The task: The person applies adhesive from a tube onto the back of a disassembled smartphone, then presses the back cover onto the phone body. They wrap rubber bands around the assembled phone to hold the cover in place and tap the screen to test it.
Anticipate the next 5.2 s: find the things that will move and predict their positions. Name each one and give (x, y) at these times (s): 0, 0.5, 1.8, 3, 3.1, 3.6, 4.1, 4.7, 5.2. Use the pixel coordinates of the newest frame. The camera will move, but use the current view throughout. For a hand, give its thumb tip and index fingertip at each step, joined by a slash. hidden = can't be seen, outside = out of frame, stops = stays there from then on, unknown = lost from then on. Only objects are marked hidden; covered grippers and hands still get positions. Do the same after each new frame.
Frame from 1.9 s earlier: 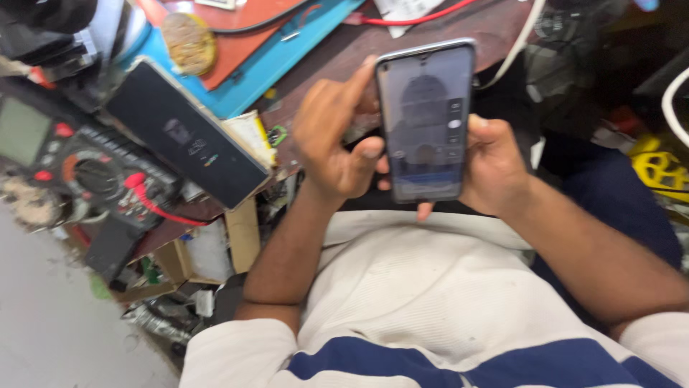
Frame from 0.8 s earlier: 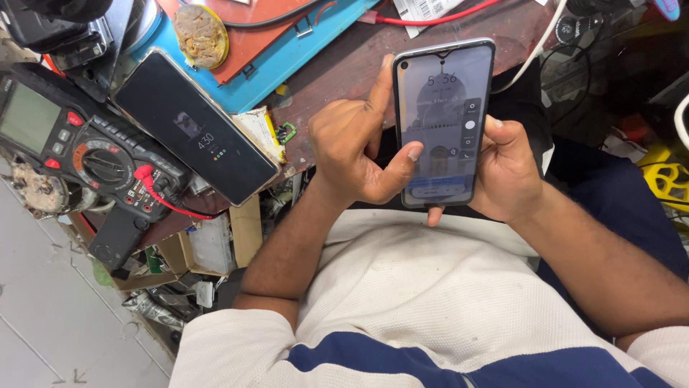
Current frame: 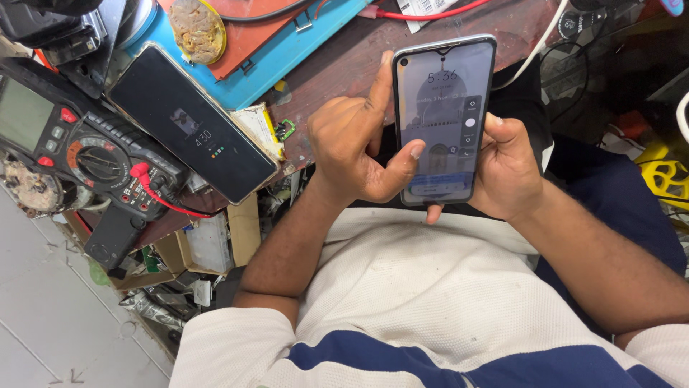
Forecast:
left hand: (421, 140)/(390, 57) (420, 140)/(388, 54) (423, 142)/(387, 54) (425, 138)/(390, 54) (425, 138)/(389, 54) (413, 128)/(390, 57) (416, 131)/(390, 54) stops

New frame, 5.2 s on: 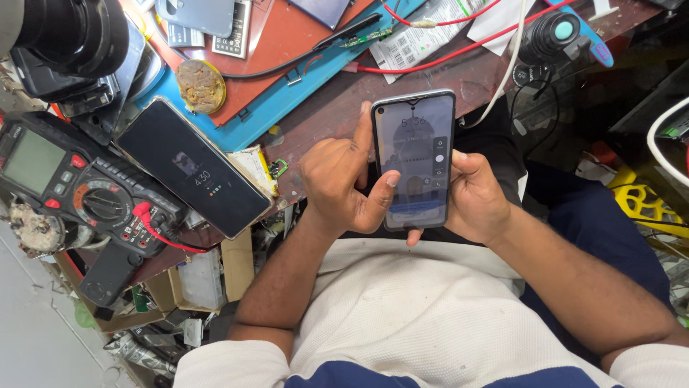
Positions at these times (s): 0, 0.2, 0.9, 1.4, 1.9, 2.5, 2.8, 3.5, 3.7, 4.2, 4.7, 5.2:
smartphone with back cover removed: (415, 161) (414, 160) (415, 155) (411, 156) (412, 154) (415, 153) (417, 159) (450, 148) (399, 174) (384, 209) (388, 193) (393, 179)
left hand: (398, 170)/(370, 105) (398, 165)/(367, 99) (386, 166)/(369, 102) (386, 165)/(367, 102) (388, 166)/(367, 100) (388, 165)/(369, 98) (384, 166)/(375, 105) (412, 181)/(356, 108) (437, 192)/(426, 134) (379, 177)/(398, 147) (373, 167)/(383, 140) (326, 142)/(351, 117)
right hand: (455, 147)/(403, 159) (457, 149)/(401, 163) (421, 225)/(405, 155) (412, 232)/(401, 153) (408, 226)/(402, 152) (441, 162)/(400, 151) (467, 146)/(401, 149) (458, 175)/(426, 128) (418, 220)/(420, 159) (439, 194)/(443, 134) (438, 192)/(424, 149) (448, 167)/(456, 122)

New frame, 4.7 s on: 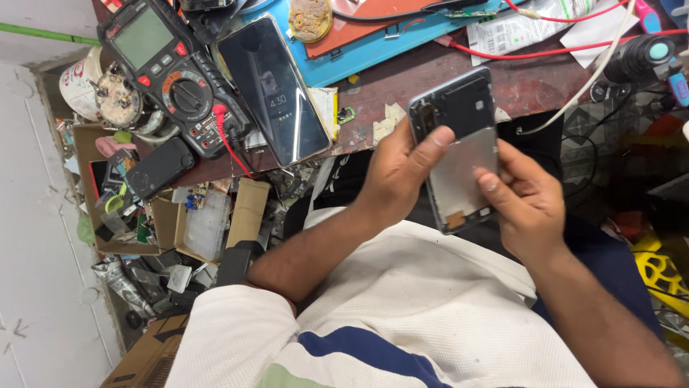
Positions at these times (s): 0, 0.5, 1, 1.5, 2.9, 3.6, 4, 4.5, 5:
smartphone with back cover removed: (458, 149) (466, 141) (463, 125) (449, 121) (445, 100) stops
white and green adhesive tube: (523, 24) (523, 24) (523, 24) (523, 24) (523, 24) (563, 3) (579, 5) (498, 5) (449, 61)
small orange tube cap with pin: hidden hidden hidden hidden hidden hidden hidden outside (506, 16)
left hand: (443, 129)/(456, 111) (403, 99)/(431, 84) (440, 161)/(413, 80) (418, 168)/(389, 88) (490, 154)/(493, 147) (521, 40)/(518, 43) (533, 38)/(529, 41) (450, 23)/(447, 30) (443, 59)/(439, 52)
right hand: (485, 180)/(482, 139) (501, 161)/(520, 122) (510, 155)/(550, 87) (487, 156)/(535, 91) (479, 148)/(506, 128) (489, 146)/(497, 142) (488, 151)/(494, 147) (488, 146)/(492, 142) (483, 145)/(490, 137)

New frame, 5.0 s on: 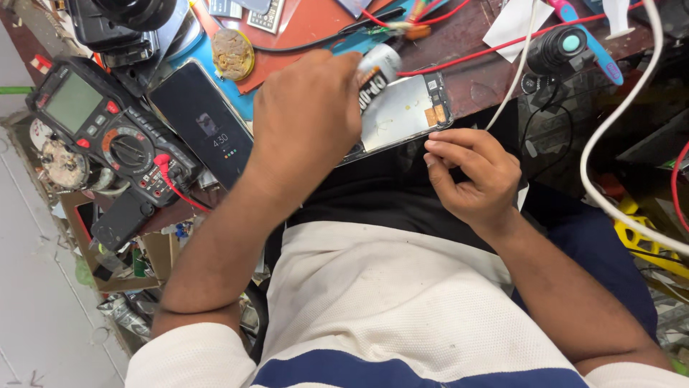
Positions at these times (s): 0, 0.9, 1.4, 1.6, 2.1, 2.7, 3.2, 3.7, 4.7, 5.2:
white and green adhesive tube: (368, 84) (410, 59) (393, 52) (389, 53) (353, 68) (273, 65) (307, 131) (406, 244) (413, 103) (332, 106)
small orange tube cap with pin: (417, 31) (440, 39) (454, 35) (458, 27) (448, 42) (474, 26) hidden hidden hidden hidden
left hand: (366, 80)/(362, 74) (374, 72)/(388, 51) (363, 55)/(375, 39) (359, 54)/(374, 41) (325, 48)/(347, 42) (212, 78)/(247, 49) (281, 118)/(266, 78) (390, 222)/(398, 183) (342, 175)/(318, 111) (335, 181)/(292, 134)
right hand: (428, 151)/(432, 144) (465, 116)/(484, 81) (463, 32)/(463, 23) (477, 27)/(468, 27) (465, 37)/(454, 36) (487, 14)/(484, 14) (483, 75)/(483, 50) (395, 253)/(410, 213) (412, 98)/(417, 83) (336, 90)/(323, 92)

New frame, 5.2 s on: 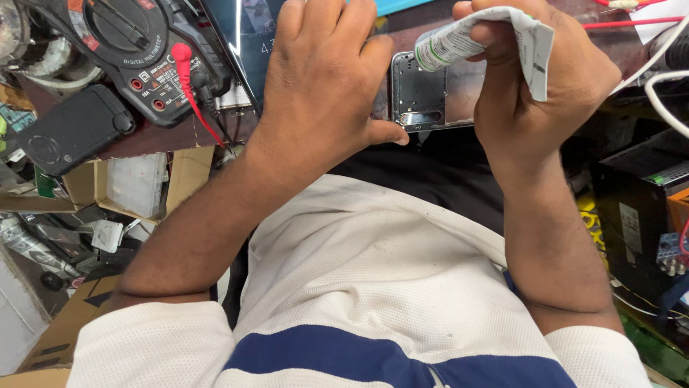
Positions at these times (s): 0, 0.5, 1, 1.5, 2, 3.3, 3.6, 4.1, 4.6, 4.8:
white and green adhesive tube: (490, 38) (460, 36) (450, 39) (430, 39) (440, 45) hidden hidden hidden hidden (627, 66)
left hand: (403, 137)/(375, 63) (397, 142)/(382, 54) (406, 137)/(379, 71) (403, 137)/(383, 62) (400, 132)/(378, 73) (400, 132)/(370, 77) (396, 134)/(368, 77) (398, 137)/(369, 79) (396, 136)/(373, 72) (395, 137)/(374, 73)
right hand: (496, 15)/(475, 13) (483, 30)/(453, 5) (459, 22)/outside (421, 21)/outside (428, 24)/outside unknown

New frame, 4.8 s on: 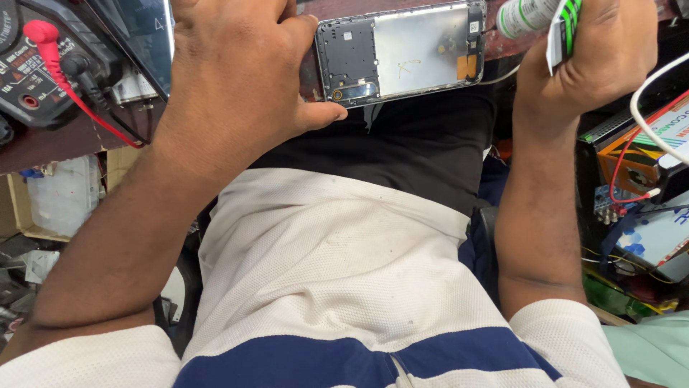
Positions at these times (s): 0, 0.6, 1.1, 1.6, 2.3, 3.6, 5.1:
white and green adhesive tube: (547, 22) (548, 49) (536, 72) (515, 75) (468, 83) (382, 100) (368, 30)
left hand: (333, 117)/(298, 48) (333, 116)/(298, 44) (331, 113)/(295, 45) (336, 108)/(292, 48) (339, 106)/(292, 55) (334, 97)/(309, 71) (341, 124)/(297, 47)
right hand: (569, 1)/outside (571, 29)/(584, 1) (563, 53)/(568, 32) (534, 58)/(541, 35) (489, 69)/(488, 39) (398, 74)/(395, 59) (367, 3)/outside

